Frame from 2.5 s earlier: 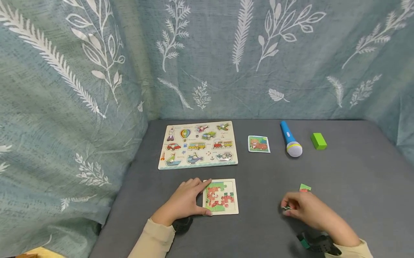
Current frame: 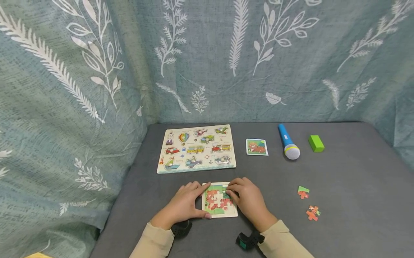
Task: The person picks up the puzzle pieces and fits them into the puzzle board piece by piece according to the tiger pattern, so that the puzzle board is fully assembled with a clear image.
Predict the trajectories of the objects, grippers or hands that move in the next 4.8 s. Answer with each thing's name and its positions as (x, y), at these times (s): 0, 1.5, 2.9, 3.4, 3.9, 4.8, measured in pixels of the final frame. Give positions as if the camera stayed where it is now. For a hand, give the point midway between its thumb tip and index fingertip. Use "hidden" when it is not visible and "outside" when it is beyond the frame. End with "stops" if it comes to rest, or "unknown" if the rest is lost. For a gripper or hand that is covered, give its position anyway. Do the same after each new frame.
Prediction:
orange cross-shaped jigsaw piece: (313, 213) (313, 213) (313, 212) (261, 189) (229, 185) (225, 191)
right hand: (217, 189) (218, 196) (300, 208) (247, 189) (221, 184) (213, 186)

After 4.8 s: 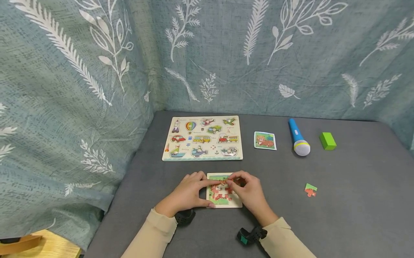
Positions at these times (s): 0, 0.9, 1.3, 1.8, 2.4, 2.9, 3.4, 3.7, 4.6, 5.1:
orange cross-shaped jigsaw piece: (230, 184) (222, 189) stops
green and orange corner jigsaw piece: (310, 190) (310, 190) (310, 190) (310, 190) (304, 192) (264, 187) (234, 190) (235, 192) (233, 196) (230, 199)
right hand: (219, 179) (215, 190) (213, 192) (216, 192) (296, 193) (251, 182) (227, 187) (226, 188) (224, 193) (223, 197)

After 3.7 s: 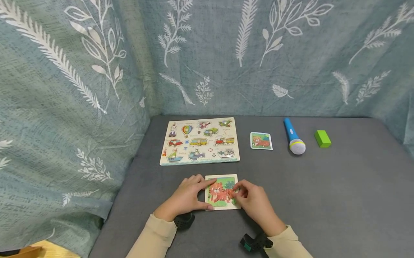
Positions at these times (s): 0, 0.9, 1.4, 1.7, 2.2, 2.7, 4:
green and orange corner jigsaw piece: (233, 193) (231, 198) (228, 200) stops
left hand: (207, 192) (207, 191) (207, 191) (207, 192) (208, 192) (215, 197) unknown
right hand: (224, 190) (222, 194) (221, 199) (221, 203) stops

